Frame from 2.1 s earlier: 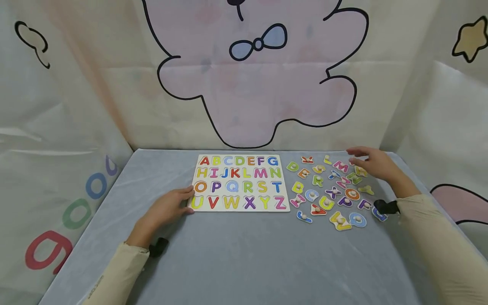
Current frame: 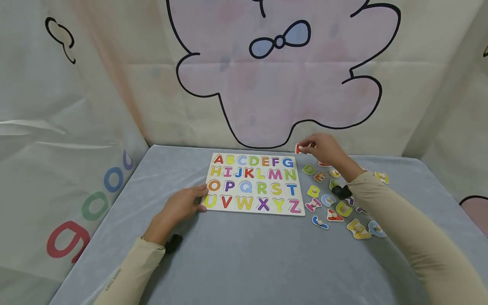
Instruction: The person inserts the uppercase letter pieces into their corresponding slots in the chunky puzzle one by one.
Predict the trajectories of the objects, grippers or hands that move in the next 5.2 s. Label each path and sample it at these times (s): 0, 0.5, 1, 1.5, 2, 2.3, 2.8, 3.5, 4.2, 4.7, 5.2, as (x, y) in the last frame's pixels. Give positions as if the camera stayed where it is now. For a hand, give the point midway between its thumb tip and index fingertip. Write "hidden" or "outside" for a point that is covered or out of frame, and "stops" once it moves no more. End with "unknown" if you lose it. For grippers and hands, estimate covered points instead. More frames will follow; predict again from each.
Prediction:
red letter A puzzle piece: (300, 149) (267, 151) (237, 152) (220, 156) stops
right hand: (304, 148) (270, 149) (240, 151) (223, 155) (221, 159) (220, 159) (230, 153) (302, 166) (320, 190) stops

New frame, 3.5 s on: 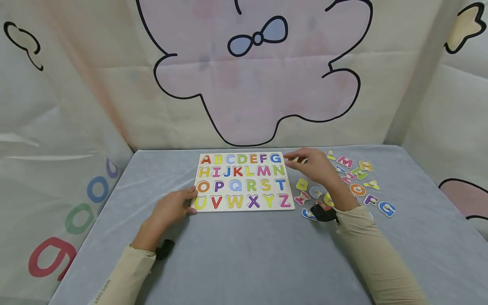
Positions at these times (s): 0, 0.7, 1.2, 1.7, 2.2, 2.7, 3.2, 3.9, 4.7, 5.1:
yellow letter B puzzle piece: (302, 185) (301, 184) (302, 184) (301, 182) (297, 178) (274, 167) (252, 160) (227, 158) (218, 160) (217, 159)
right hand: (288, 162) (307, 183) (306, 184) (306, 183) (302, 178) (277, 166) (254, 160) (228, 159) (219, 159) (219, 159)

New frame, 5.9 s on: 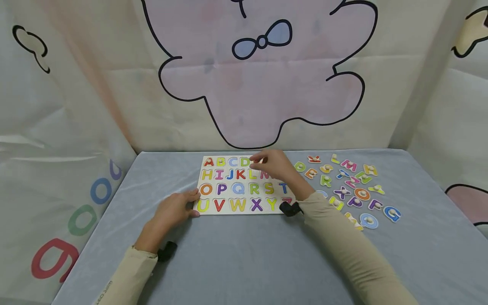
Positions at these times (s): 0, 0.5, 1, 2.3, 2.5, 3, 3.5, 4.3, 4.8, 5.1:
light blue letter C puzzle piece: (322, 195) (322, 195) (321, 196) (315, 190) (316, 190) (314, 190) (306, 183) (263, 162) (247, 163) (240, 163)
right hand: (253, 163) (309, 181) (324, 193) (319, 191) (320, 191) (318, 191) (311, 184) (266, 163) (249, 162) (242, 165)

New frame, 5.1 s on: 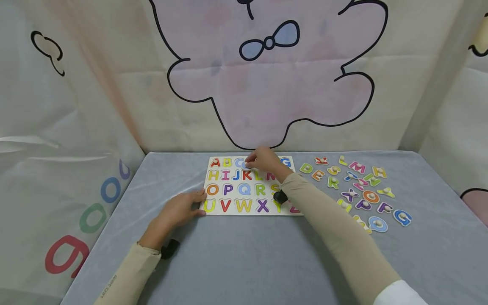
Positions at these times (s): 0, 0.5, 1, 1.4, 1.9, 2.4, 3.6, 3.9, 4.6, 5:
green letter D puzzle piece: (307, 169) (307, 169) (307, 169) (307, 169) (307, 169) (307, 169) (304, 174) (303, 174) (292, 167) (281, 164)
right hand: (248, 165) (242, 161) (241, 163) (243, 159) (275, 158) (308, 159) (308, 174) (308, 173) (297, 167) (286, 163)

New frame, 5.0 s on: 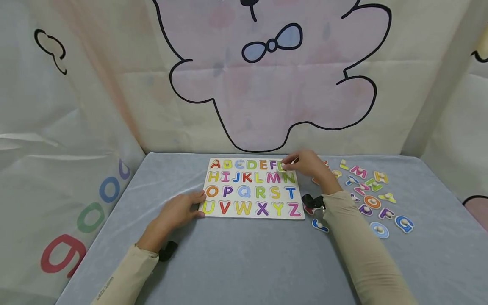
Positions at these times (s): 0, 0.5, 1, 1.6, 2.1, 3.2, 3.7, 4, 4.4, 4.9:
green letter D puzzle piece: (281, 167) (263, 165) (252, 164) stops
orange letter E puzzle piece: (319, 179) (319, 179) (319, 179) (319, 179) (319, 179) (318, 179) (316, 183) (315, 183) (314, 181) (295, 167)
right hand: (286, 166) (267, 164) (254, 165) (260, 161) (310, 165) (322, 180) (319, 183) (318, 183) (319, 181) (298, 167)

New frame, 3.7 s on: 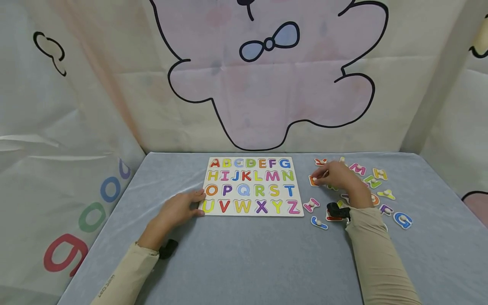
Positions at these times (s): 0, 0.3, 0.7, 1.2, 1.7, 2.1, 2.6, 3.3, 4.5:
orange letter E puzzle piece: (314, 180) (313, 181) (313, 179) (293, 165) (267, 162) (262, 163) stops
right hand: (318, 181) (317, 181) (318, 179) (296, 165) (269, 162) (264, 163) (271, 162) (360, 184) (392, 214)

